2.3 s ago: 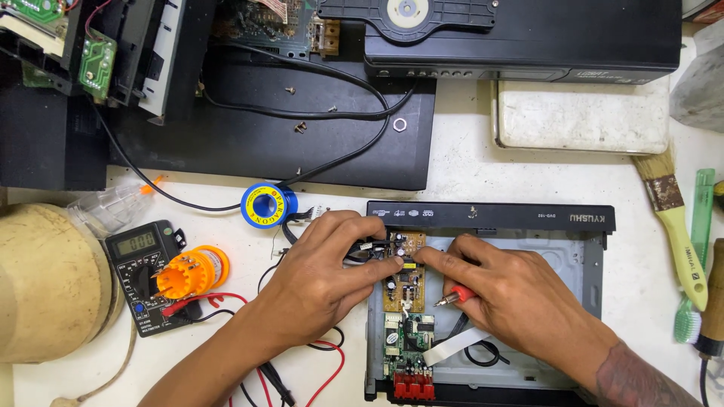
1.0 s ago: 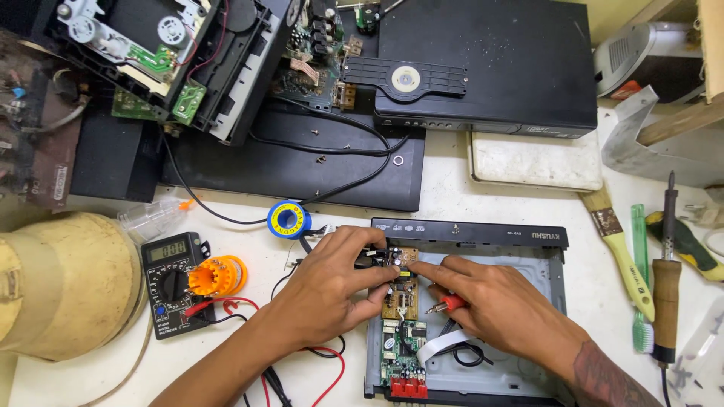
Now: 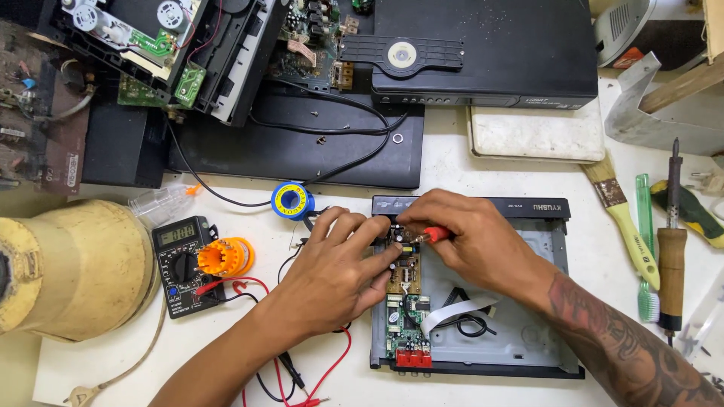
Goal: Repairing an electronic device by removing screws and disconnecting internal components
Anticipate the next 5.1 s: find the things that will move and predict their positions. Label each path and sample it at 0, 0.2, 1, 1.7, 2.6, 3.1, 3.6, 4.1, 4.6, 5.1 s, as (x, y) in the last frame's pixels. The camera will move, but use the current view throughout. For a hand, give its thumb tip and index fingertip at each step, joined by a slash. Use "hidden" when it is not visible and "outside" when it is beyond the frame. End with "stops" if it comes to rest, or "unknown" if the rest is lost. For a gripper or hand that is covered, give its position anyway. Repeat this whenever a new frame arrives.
small red-handled screwdriver: (433, 235) (430, 238) (418, 245) (422, 244) (411, 246) (400, 240) (401, 241) (411, 242) (431, 245) (442, 273)
left hand: (390, 272)/(394, 253) (388, 271)/(393, 252) (385, 273)/(396, 252) (378, 270)/(396, 250) (371, 275)/(392, 253) (383, 303)/(390, 259) stops
right hand: (417, 228)/(400, 222) (416, 233)/(402, 226) (411, 228)/(401, 226) (407, 223)/(395, 217) (402, 215)/(397, 225) (401, 218)/(397, 225) (405, 226)/(398, 228) (408, 231)/(400, 228) (409, 232)/(396, 235) (418, 254)/(409, 259)

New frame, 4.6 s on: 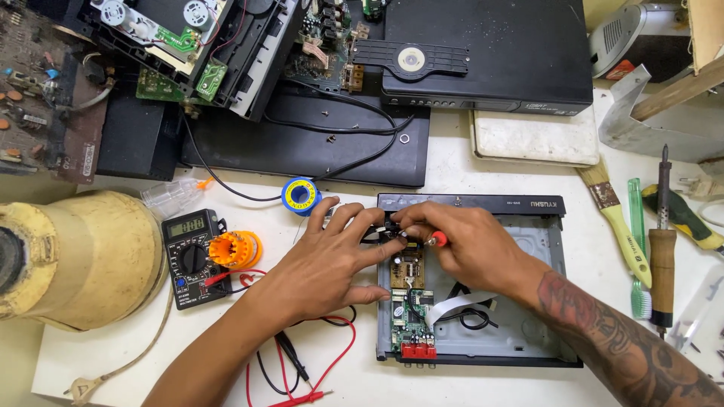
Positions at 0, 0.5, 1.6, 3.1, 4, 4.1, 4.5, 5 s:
small red-handled screwdriver: (437, 239) (447, 265) (446, 271) (449, 251) (423, 240) (418, 236) (419, 241) (439, 244)
left hand: (389, 296)/(398, 246) (389, 297)/(401, 247) (389, 287)/(403, 245) (390, 285)/(402, 247) (389, 287)/(401, 248) (390, 286)/(399, 248) (388, 247)/(381, 227) (388, 241)/(398, 209)
right hand: (416, 226)/(403, 229) (424, 247)/(415, 252) (428, 253)/(419, 258) (435, 235)/(420, 229) (418, 218)/(408, 218) (410, 215)/(405, 217) (411, 219)/(408, 221) (415, 235)/(403, 236)

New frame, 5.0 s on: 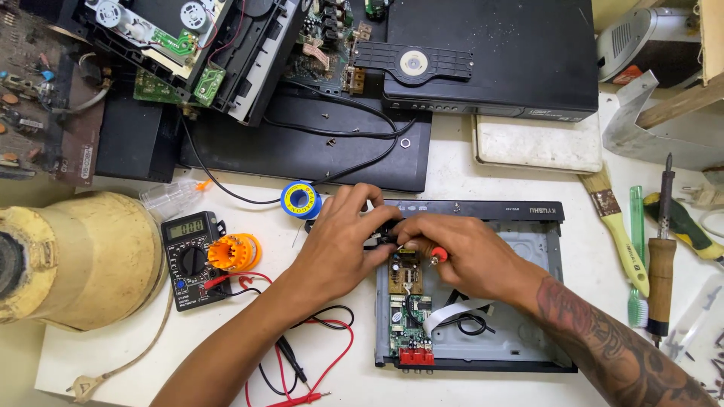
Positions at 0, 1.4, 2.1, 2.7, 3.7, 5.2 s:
small red-handled screwdriver: (438, 254) (455, 277) (462, 257) (462, 263) (401, 246) (402, 244)
left hand: (387, 248)/(398, 217) (379, 246)/(396, 234) (383, 247)/(401, 243) (387, 249)/(402, 247) (383, 249)/(394, 249) (381, 252)/(392, 253)
right hand: (415, 244)/(403, 245) (453, 265)/(414, 264) (424, 255)/(417, 256) (423, 257)/(415, 262) (409, 231)/(405, 228) (409, 239)/(415, 241)

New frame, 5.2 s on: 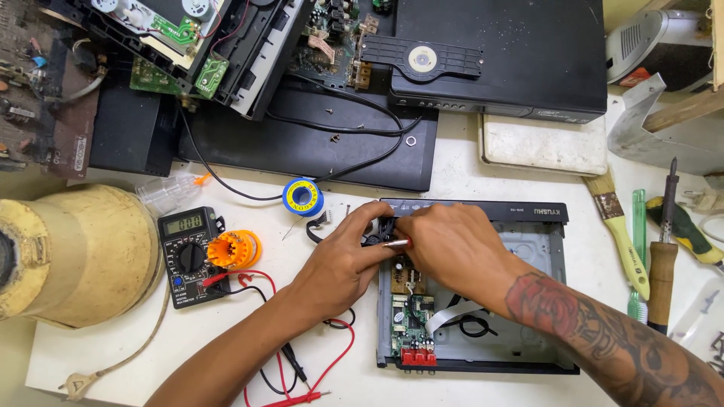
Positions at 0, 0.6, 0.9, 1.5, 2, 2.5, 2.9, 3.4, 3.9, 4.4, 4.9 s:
small red-handled screwdriver: (406, 243) (401, 244) (407, 250) (414, 253) (410, 253) (408, 250) (407, 251) (407, 254) (437, 237) (414, 255) (413, 249)
right hand: (413, 238)/(418, 240) (414, 234)/(416, 242) (415, 238)/(408, 233) (421, 236)/(413, 229) (414, 232)/(408, 234) (415, 230)/(406, 231) (414, 235)/(403, 228) (408, 231)/(402, 227) (417, 226)/(408, 221) (412, 232)/(408, 233) (410, 235)/(406, 234)

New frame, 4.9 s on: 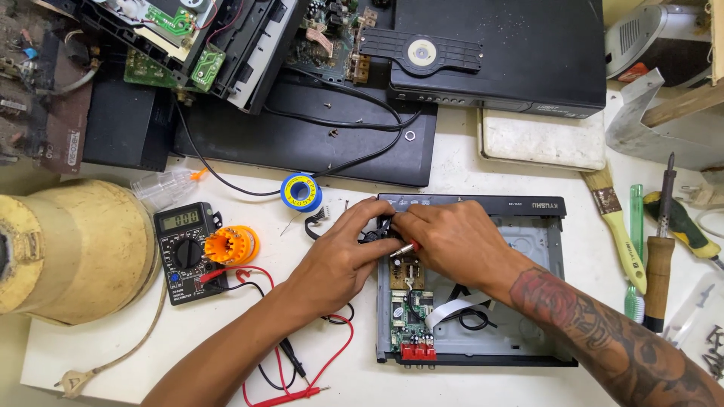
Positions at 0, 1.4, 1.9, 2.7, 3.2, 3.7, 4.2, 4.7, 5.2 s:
small red-handled screwdriver: (412, 245) (442, 192) (427, 208) (408, 215) (402, 225) (400, 218) (401, 225) stops
right hand: (409, 231)/(405, 229) (445, 208)/(415, 160) (421, 217)/(416, 192) (406, 224)/(394, 192) (398, 234)/(383, 214) (412, 218)/(393, 207) (403, 227)/(396, 222) (408, 221)/(388, 212) (403, 231)/(395, 222)

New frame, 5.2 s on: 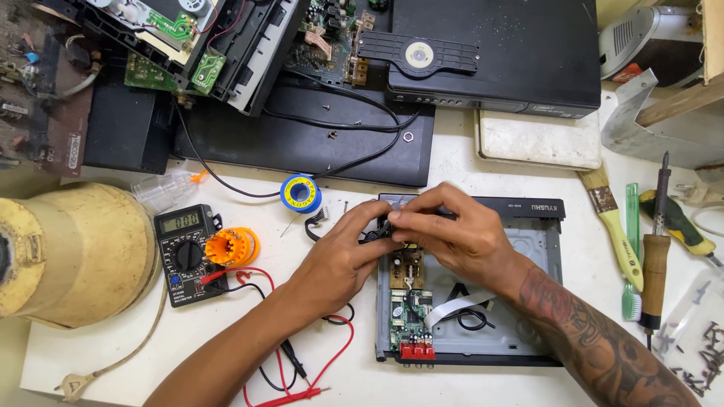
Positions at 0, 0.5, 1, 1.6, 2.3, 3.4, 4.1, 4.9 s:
small red-handled screwdriver: (397, 225) (400, 215) (398, 220) (399, 222) (403, 213) (398, 221) (399, 217) (411, 213)
right hand: (400, 231)/(392, 222) (402, 219)/(386, 208) (402, 225)/(391, 217) (395, 229)/(391, 211) (405, 221)/(400, 211) (405, 223)/(386, 211) (402, 223)/(390, 208) (405, 221)/(408, 211)

